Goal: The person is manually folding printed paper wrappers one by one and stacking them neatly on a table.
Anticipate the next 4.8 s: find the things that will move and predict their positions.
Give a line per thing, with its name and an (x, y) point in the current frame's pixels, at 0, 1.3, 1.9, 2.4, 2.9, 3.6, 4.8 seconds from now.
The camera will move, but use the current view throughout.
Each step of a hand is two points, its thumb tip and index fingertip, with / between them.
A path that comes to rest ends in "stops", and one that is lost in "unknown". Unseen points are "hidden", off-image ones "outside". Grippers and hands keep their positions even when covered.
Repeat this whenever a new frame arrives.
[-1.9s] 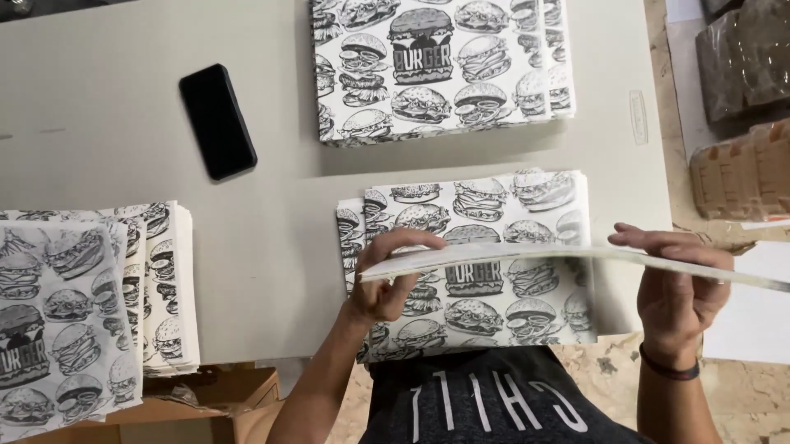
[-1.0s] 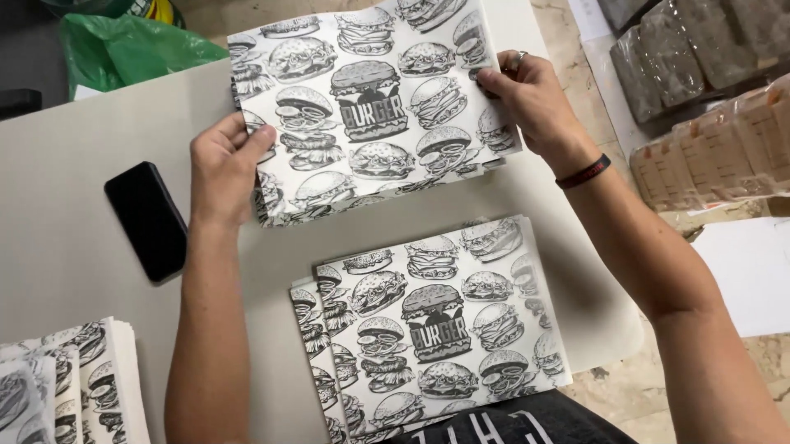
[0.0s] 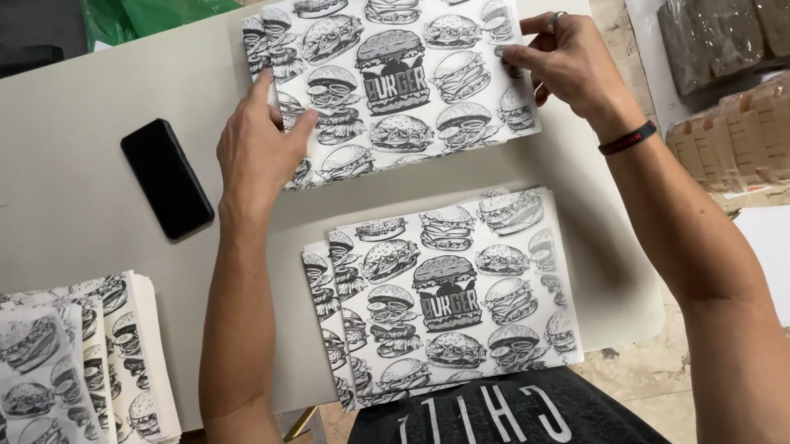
first batch of burger-print wrappers: (393, 74) (390, 117) stops
second batch of burger-print wrappers: (449, 294) (449, 294) (449, 294) (449, 300) (449, 299) (452, 314) (429, 252)
left hand: (313, 112)/(264, 70) (320, 240)/(283, 203) (350, 261)/(326, 218) (358, 266)/(360, 225) (353, 261)/(363, 241) (352, 338)/(356, 311) (324, 349)/(327, 332)
right hand: (501, 47)/(517, 33) (563, 139)/(576, 105) (541, 231)/(542, 195) (531, 245)/(532, 214) (525, 239)/(527, 214) (564, 255)/(562, 233) (565, 307)/(579, 276)

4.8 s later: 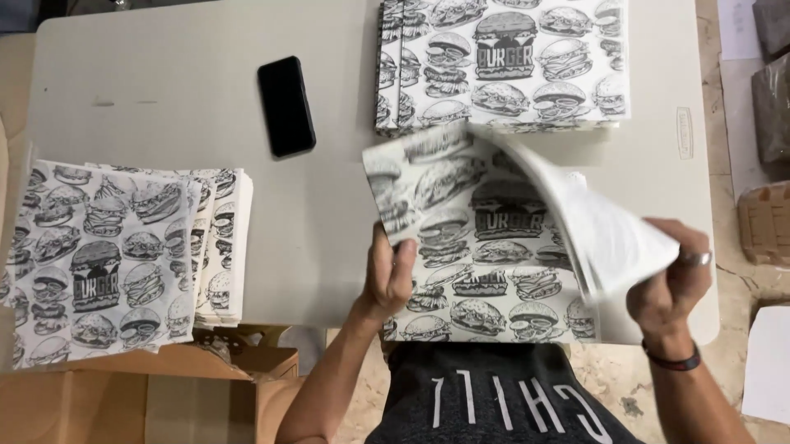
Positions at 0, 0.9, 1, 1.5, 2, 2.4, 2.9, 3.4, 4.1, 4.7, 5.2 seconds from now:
second batch of burger-print wrappers: (518, 185) (481, 43) (481, 49) (476, 49) (479, 44) (479, 47) (480, 47) (476, 68) stops
left hand: (411, 241)/(417, 228) (393, 37)/(396, 18) (395, 42)/(399, 25) (395, 49)/(396, 51) (420, 133)/(422, 80) (419, 127)/(425, 96) (420, 131)/(424, 98) (400, 241)/(367, 200) (412, 279)/(391, 240) (359, 282)/(336, 266) (77, 378)/(70, 344)
right hand: (635, 258)/(657, 230) (587, 26)/(588, 17) (584, 33)/(587, 21) (580, 36)/(602, 32) (560, 117)/(565, 82) (562, 117)/(564, 91) (559, 122)/(566, 93) (594, 207)/(607, 173) (574, 234)/(583, 206) (578, 237)/(585, 211) (576, 227)/(581, 204)

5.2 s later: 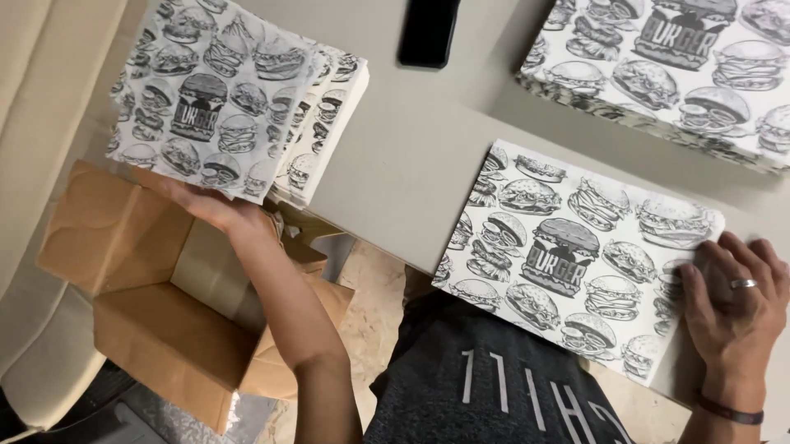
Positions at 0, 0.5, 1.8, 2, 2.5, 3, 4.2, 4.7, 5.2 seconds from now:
third batch of burger-print wrappers: (559, 253) (559, 253) (559, 253) (559, 253) (559, 253) (559, 253) (621, 304) (645, 290) (660, 286)
translucent grayish burger-print sheet: (200, 107) (205, 103) (326, 50) stops
left hand: (161, 190)/(160, 159) (188, 181)/(177, 164) (272, 172)/(275, 151) (524, 194)/(536, 168) (607, 220)/(620, 175) (573, 188)/(578, 147) (543, 191)/(546, 154) (571, 233)/(574, 234) (546, 235)/(553, 211)
right hand: (691, 268)/(712, 246) (690, 277)/(713, 256) (712, 273)/(741, 247) (717, 265)/(745, 239) (661, 290)/(723, 253) (707, 269)/(746, 241) (750, 377)/(739, 375) (764, 397)/(770, 384) (707, 353)/(738, 337)

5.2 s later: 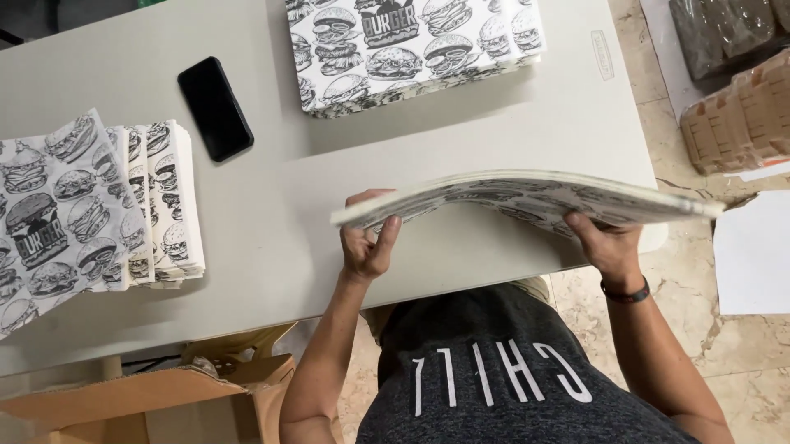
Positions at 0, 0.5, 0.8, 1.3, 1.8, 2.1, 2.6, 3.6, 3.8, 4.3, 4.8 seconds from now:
third batch of burger-print wrappers: (509, 195) (459, 205) (438, 221) stops
left hand: (396, 220)/(386, 199) (381, 219)/(374, 191) (375, 238)/(348, 208) (443, 167)/(447, 139) (479, 147)/(480, 126) (482, 144)/(479, 125) (487, 143)/(477, 128) (483, 146)/(469, 161) (482, 148)/(474, 148) (477, 142)/(463, 164) (477, 146)/(465, 158)
right hand: (572, 218)/(581, 192) (535, 198)/(538, 210) (492, 208)/(512, 212) (544, 161)/(564, 145) (515, 158)/(520, 122) (504, 158)/(515, 126) (500, 166)/(495, 130) (514, 152)/(495, 135) (520, 151)/(505, 117) (527, 142)/(505, 131) (533, 144)/(502, 134)

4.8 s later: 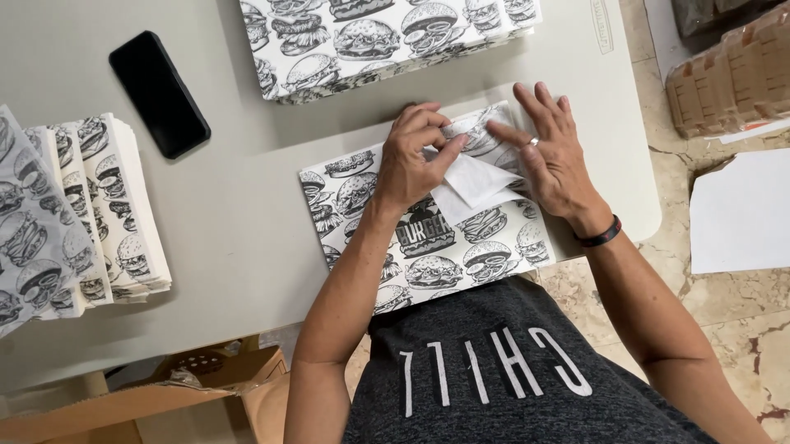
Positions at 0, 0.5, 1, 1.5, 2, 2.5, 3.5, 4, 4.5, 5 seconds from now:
left hand: (462, 142)/(449, 155) (457, 136)/(448, 161) (450, 134)/(445, 129) (463, 133)/(446, 157) (462, 135)/(445, 156) (447, 131)/(444, 133) (456, 132)/(443, 151) (460, 133)/(444, 158) (458, 137)/(448, 155) (446, 128)/(443, 134)
right hand: (525, 145)/(489, 128) (515, 140)/(494, 120) (535, 135)/(508, 110) (512, 141)/(488, 122) (507, 146)/(488, 121) (528, 136)/(505, 112) (536, 134)/(509, 108) (515, 139)/(494, 116) (511, 148)/(481, 127) (525, 137)/(502, 115)

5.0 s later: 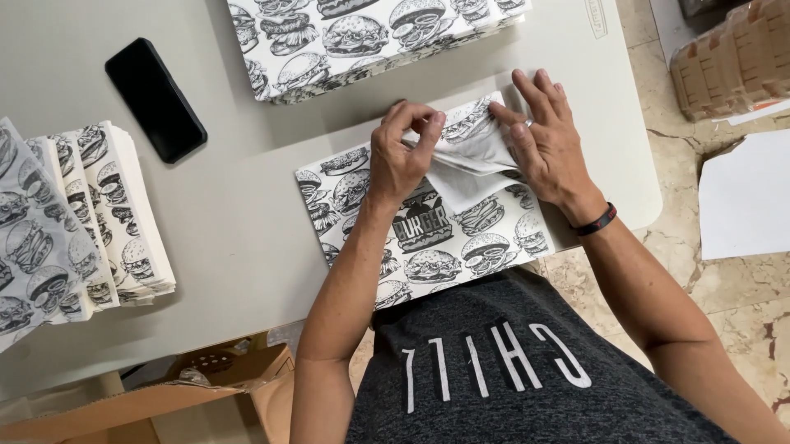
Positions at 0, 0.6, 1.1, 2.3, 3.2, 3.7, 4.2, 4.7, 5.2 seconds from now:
left hand: (437, 123)/(435, 129) (450, 128)/(440, 149) (449, 127)/(435, 151) (457, 142)/(449, 142) (463, 145)/(455, 104) (460, 140)/(458, 129) (444, 153)/(442, 153) (454, 143)/(439, 163) (427, 128)/(441, 151)
right hand: (517, 129)/(494, 107) (506, 132)/(478, 116) (530, 116)/(523, 89) (492, 115)/(501, 131) (493, 133)/(499, 141) (487, 129)/(499, 139) (498, 114)/(503, 134) (485, 136)/(495, 144) (520, 118)/(489, 114)

